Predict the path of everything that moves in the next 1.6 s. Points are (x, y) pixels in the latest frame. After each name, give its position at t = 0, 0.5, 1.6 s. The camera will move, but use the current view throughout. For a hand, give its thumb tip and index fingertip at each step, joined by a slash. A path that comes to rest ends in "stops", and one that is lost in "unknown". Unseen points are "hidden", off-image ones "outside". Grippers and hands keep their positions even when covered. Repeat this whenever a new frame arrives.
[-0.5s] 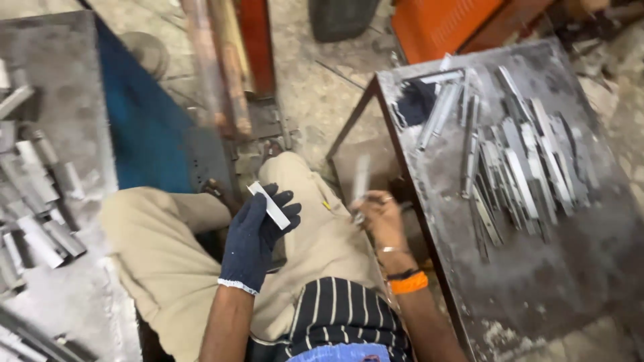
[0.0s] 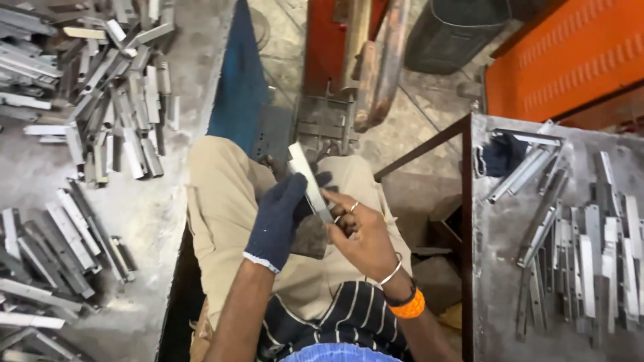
short silver metal bracket: (302, 171) (317, 163) (327, 164)
long grey metal channel strip: (319, 198) (329, 185) (337, 186)
left hand: (297, 177)/(314, 180) (320, 181)/(333, 173) (331, 187)/(341, 171)
right hand: (329, 228)/(325, 192) (338, 212)/(336, 195) (346, 215)/(350, 200)

